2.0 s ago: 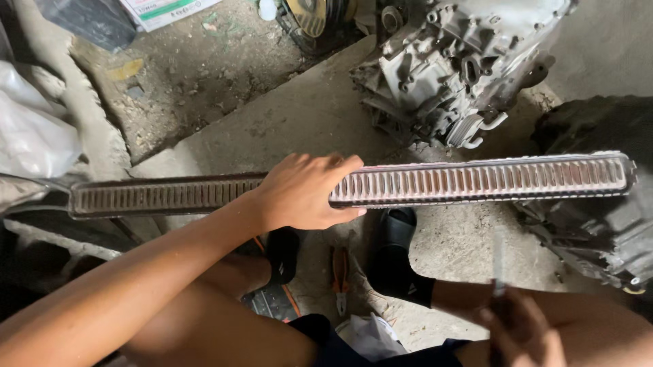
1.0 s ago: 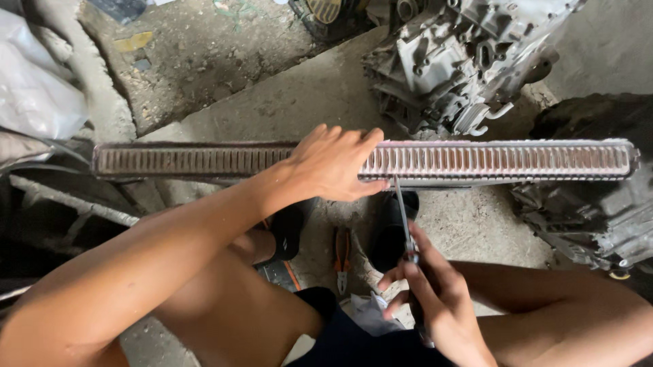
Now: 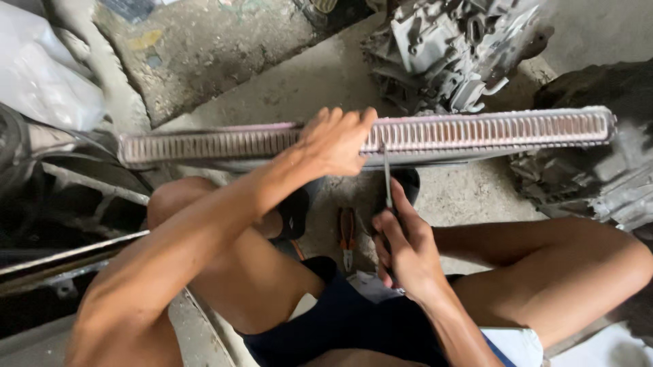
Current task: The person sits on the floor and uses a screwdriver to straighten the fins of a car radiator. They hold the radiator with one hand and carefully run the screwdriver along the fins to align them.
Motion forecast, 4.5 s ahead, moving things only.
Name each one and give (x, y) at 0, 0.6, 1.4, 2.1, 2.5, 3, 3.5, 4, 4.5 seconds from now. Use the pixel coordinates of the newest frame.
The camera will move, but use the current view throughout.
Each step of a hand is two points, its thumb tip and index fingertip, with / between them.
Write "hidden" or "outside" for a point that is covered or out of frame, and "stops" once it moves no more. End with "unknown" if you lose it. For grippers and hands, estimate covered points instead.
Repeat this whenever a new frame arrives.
car radiator core: (377, 137) (380, 140) (379, 142) (379, 144) (378, 138) (383, 165) (381, 149) (378, 137) (379, 128)
screwdriver with black and red handle: (390, 212) (389, 210) (388, 209) (391, 214) (392, 219) (405, 259) (370, 283) (366, 261) (392, 200)
left hand: (357, 155)/(364, 120) (355, 159)/(365, 120) (357, 164)/(366, 123) (355, 162)/(365, 122) (359, 159)/(364, 119) (361, 183)/(368, 139) (357, 163)/(362, 132) (360, 153)/(365, 120) (361, 151)/(363, 108)
right hand: (384, 210)/(396, 177) (383, 217)/(395, 184) (385, 214)/(396, 179) (384, 216)/(394, 180) (388, 226)/(393, 193) (401, 281)/(399, 248) (365, 293)/(361, 276) (373, 270)/(364, 262) (388, 202)/(376, 204)

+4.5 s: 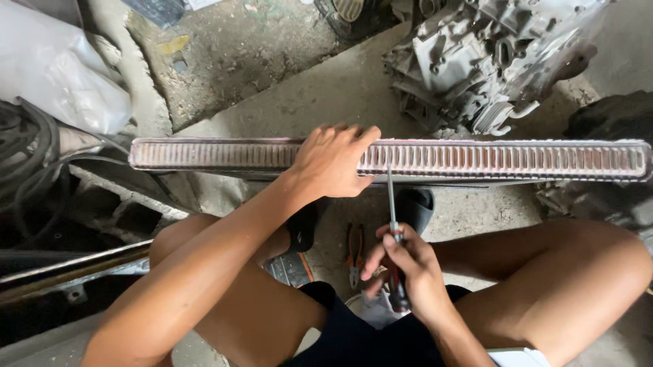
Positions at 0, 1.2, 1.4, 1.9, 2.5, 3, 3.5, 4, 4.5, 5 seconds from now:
car radiator core: (388, 157) (386, 168) (387, 169) (388, 168) (387, 158) (385, 182) (404, 181) (413, 191) (409, 193) (406, 193)
screwdriver with black and red handle: (395, 234) (393, 229) (393, 239) (391, 249) (393, 248) (393, 286) (431, 263) (442, 275) (443, 272) (434, 278)
left hand: (367, 179)/(372, 134) (362, 184)/(365, 143) (363, 185)/(365, 140) (362, 186)/(368, 133) (366, 180)/(369, 135) (366, 200)/(368, 159) (401, 207)/(398, 160) (407, 214)/(401, 170) (401, 217)/(396, 170) (400, 213)/(394, 170)
right hand: (389, 237)/(378, 236) (403, 215)/(384, 231) (402, 220)/(386, 238) (399, 230)/(383, 247) (402, 234)/(386, 252) (384, 302)/(377, 284) (436, 274)/(412, 265) (457, 281)/(430, 279) (457, 275)/(432, 285) (446, 276)/(416, 285)

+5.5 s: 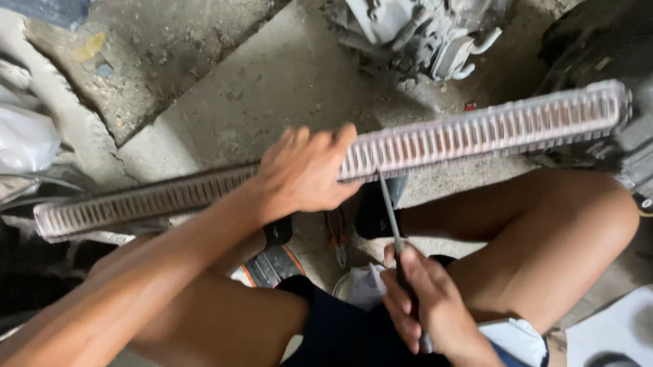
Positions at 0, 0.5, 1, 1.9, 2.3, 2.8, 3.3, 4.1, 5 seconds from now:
car radiator core: (357, 159) (350, 139) (360, 139) (365, 136) (362, 135) (360, 124) (356, 126) (356, 125) (347, 131)
screwdriver with black and red handle: (400, 251) (438, 245) (434, 221) (416, 210) (408, 195) (407, 199) (397, 187) (399, 187) (448, 199)
left hand: (352, 179)/(337, 140) (353, 165)/(340, 116) (371, 166)/(354, 110) (372, 164)/(354, 113) (371, 158)/(352, 109) (371, 154)/(350, 107) (364, 151)/(343, 104) (364, 151)/(347, 102) (353, 158)/(336, 116)
right hand: (410, 249)/(384, 264) (437, 265)/(429, 238) (435, 251)/(443, 214) (421, 246)/(422, 201) (407, 239)/(414, 193) (405, 242)/(409, 197) (404, 234)/(406, 187) (397, 230)/(404, 181) (439, 227)/(456, 196)

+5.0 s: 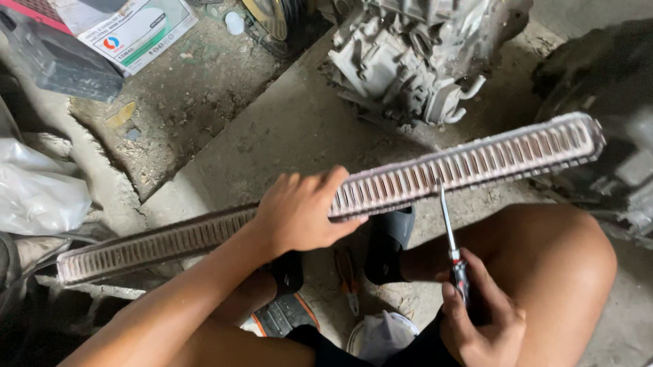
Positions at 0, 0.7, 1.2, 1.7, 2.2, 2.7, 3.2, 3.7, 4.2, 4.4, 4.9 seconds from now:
car radiator core: (349, 196) (354, 200) (372, 203) (375, 201) (377, 196) (375, 189) (368, 183) (371, 188) (378, 190) (381, 196) (383, 189)
screwdriver with black and red handle: (455, 256) (449, 259) (442, 281) (442, 285) (436, 275) (424, 265) (431, 271) (431, 272) (430, 273) (423, 259) (428, 273)
left hand: (357, 221)/(338, 182) (363, 225)/(345, 179) (384, 230)/(364, 178) (385, 227)/(363, 178) (390, 222)/(364, 170) (384, 223)/(362, 174) (378, 209)/(354, 169) (381, 215)/(360, 165) (387, 218)/(363, 171) (388, 225)/(369, 176) (388, 217)/(366, 172)
right hand: (449, 285)/(463, 252) (446, 284)/(458, 256) (455, 311)/(452, 272) (451, 315)/(451, 270) (431, 304)/(430, 266) (427, 300)/(425, 260) (434, 303)/(430, 265) (434, 300)/(436, 261) (429, 298)/(431, 256) (423, 291)/(426, 254) (428, 301)/(432, 258)

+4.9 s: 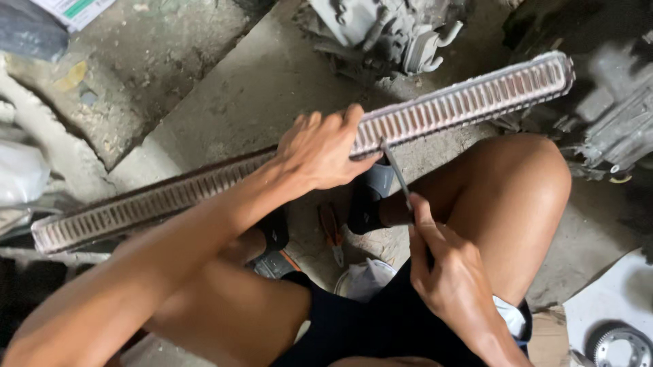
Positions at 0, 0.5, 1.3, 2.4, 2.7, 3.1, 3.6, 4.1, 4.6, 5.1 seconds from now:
car radiator core: (365, 134) (364, 135) (368, 128) (366, 123) (373, 123) (374, 124) (366, 126) (350, 138) (351, 151) (349, 146)
screwdriver with black and red handle: (411, 202) (410, 196) (407, 185) (402, 195) (400, 182) (405, 190) (401, 189) (356, 254) (348, 273) (353, 264)
left hand: (370, 160)/(347, 118) (373, 163)/(354, 120) (378, 152)/(358, 106) (379, 152)/(356, 103) (382, 151)/(359, 99) (383, 150)/(359, 96) (372, 155)/(352, 106) (363, 159)/(345, 119) (362, 171)/(342, 130) (360, 168)/(344, 124)
right hand: (412, 227)/(415, 188) (413, 230)/(411, 188) (423, 237)/(415, 186) (403, 240)/(408, 187) (404, 227)/(408, 174) (406, 236)/(411, 183) (398, 220)/(404, 181) (365, 277)/(359, 244) (357, 281)/(352, 252) (366, 287)/(362, 251)

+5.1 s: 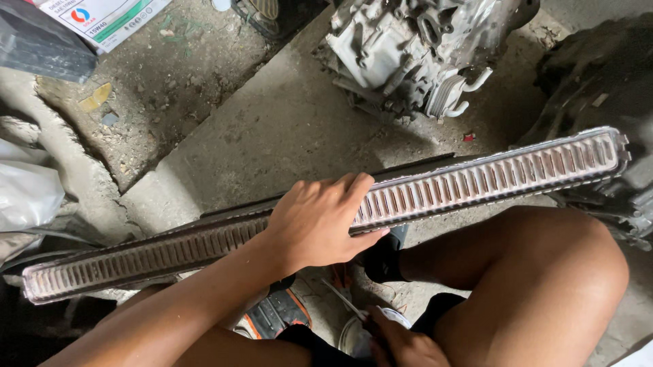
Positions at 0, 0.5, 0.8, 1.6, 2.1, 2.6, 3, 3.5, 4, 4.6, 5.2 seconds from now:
car radiator core: (367, 207) (372, 207) (377, 209) (383, 198) (385, 197) (384, 192) (379, 192) (379, 198) (379, 192) (385, 190) (386, 187)
screwdriver with black and red handle: (364, 318) (443, 285) (440, 292) (439, 293) (439, 275) (435, 271) (441, 284) (426, 273) (429, 284) (425, 271) (419, 261)
left hand: (379, 232)/(362, 182) (393, 241)/(373, 172) (408, 255)/(381, 169) (411, 238)/(374, 175) (412, 233)/(375, 175) (407, 234)/(369, 172) (405, 233)/(371, 172) (392, 226)/(378, 162) (376, 216)/(361, 174) (378, 214)/(366, 162) (378, 211)/(366, 170)
right hand: (377, 346)/(374, 303) (457, 327)/(462, 281) (451, 329)/(454, 284) (442, 326)/(448, 281) (443, 315)/(448, 267) (442, 315)/(446, 266) (439, 308)/(445, 259) (429, 302)/(438, 254) (431, 323)/(438, 277) (424, 315)/(430, 263) (412, 302)/(424, 255)

